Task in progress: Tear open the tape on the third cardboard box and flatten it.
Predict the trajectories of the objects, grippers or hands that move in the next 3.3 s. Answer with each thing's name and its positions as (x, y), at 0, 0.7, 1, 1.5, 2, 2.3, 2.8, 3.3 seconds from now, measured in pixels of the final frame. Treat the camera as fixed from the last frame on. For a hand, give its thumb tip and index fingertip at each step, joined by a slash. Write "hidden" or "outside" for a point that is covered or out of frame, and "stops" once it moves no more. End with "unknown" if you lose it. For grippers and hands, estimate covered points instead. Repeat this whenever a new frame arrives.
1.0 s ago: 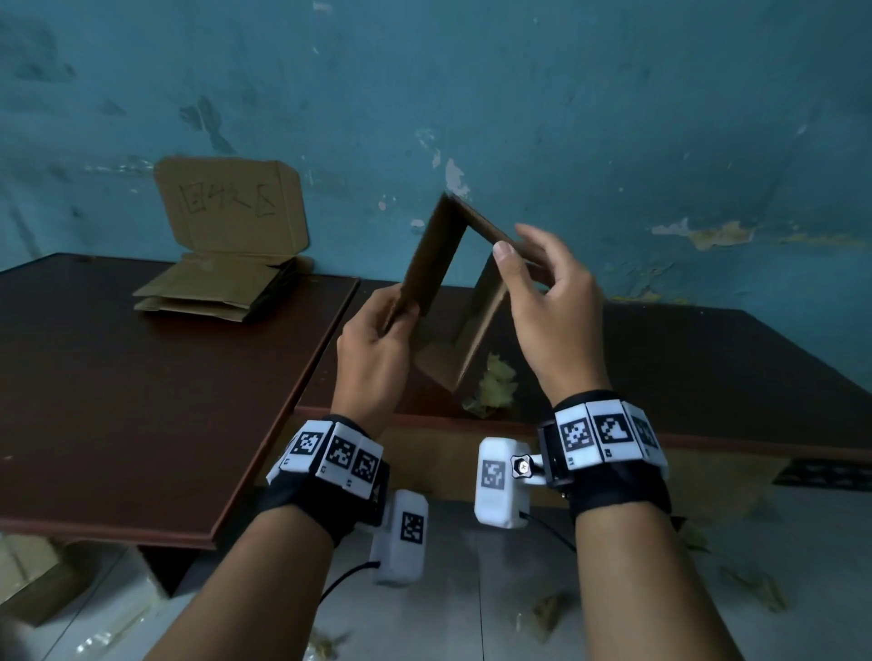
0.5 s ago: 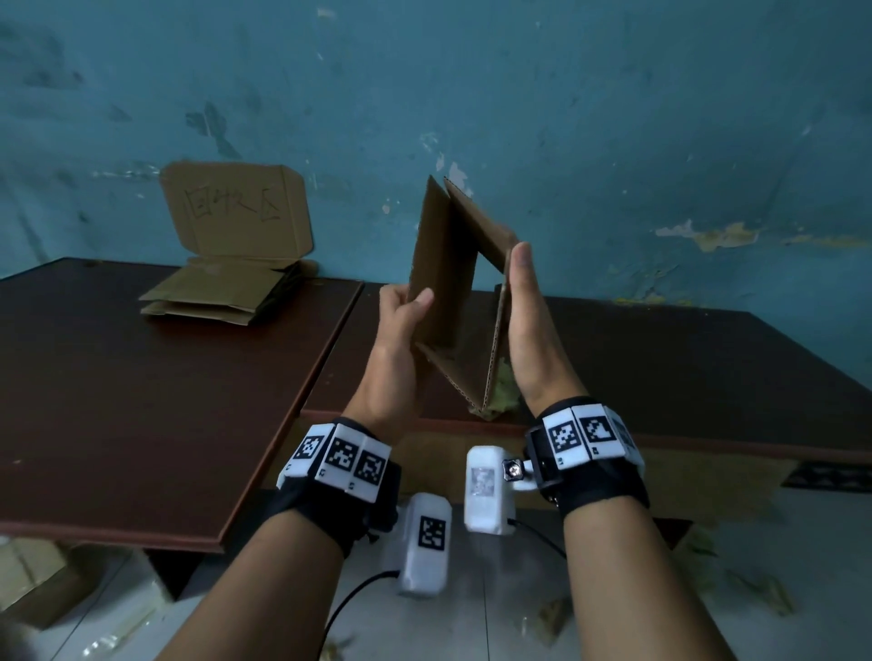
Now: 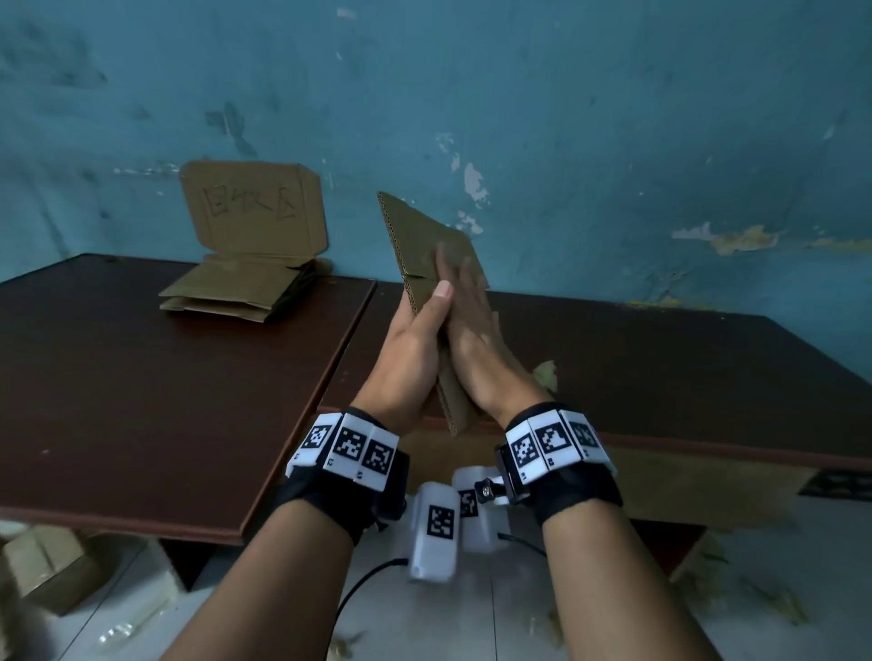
small brown cardboard box: (432, 286) (355, 249) (299, 228) (238, 249) (236, 266) (236, 273) (242, 283) (242, 269)
left hand: (446, 286)/(446, 264) (306, 234)/(307, 232) (251, 214)/(239, 234) (184, 250)/(187, 243) (200, 275)/(210, 273) (200, 284)/(214, 289) (208, 289)/(215, 286) (221, 292)/(213, 286)
right hand: (447, 283)/(444, 239) (399, 283)/(451, 219) (331, 262)/(369, 201) (232, 291)/(279, 245) (234, 296)/(263, 296) (223, 301)/(260, 306) (244, 307)/(266, 307) (260, 296)/(275, 262)

